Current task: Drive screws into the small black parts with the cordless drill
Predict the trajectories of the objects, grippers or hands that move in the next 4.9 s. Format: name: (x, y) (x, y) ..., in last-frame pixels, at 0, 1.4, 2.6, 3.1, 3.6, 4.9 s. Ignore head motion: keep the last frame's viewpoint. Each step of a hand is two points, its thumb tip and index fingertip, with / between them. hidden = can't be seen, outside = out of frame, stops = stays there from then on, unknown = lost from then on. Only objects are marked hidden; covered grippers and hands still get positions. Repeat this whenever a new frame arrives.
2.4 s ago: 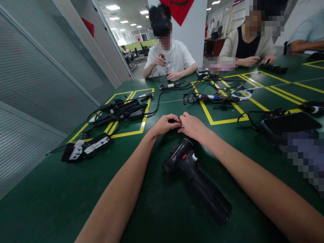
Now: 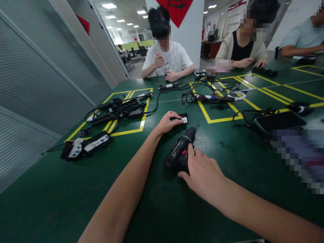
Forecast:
black and red cordless drill: (188, 161) (225, 133) (221, 141) (220, 142) (219, 144) (213, 140)
right hand: (182, 174)/(189, 147) (209, 138)/(206, 128) (208, 147)/(202, 144) (207, 148)/(203, 148) (206, 148)/(205, 153) (201, 145)/(199, 143)

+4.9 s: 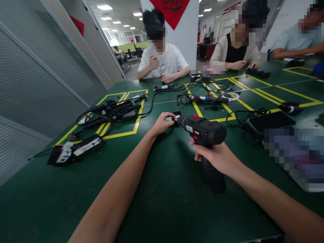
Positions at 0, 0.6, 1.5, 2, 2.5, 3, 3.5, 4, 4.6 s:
right hand: (193, 147)/(192, 145) (190, 147)/(189, 142) (189, 156)/(189, 139) (195, 151)/(193, 144) stops

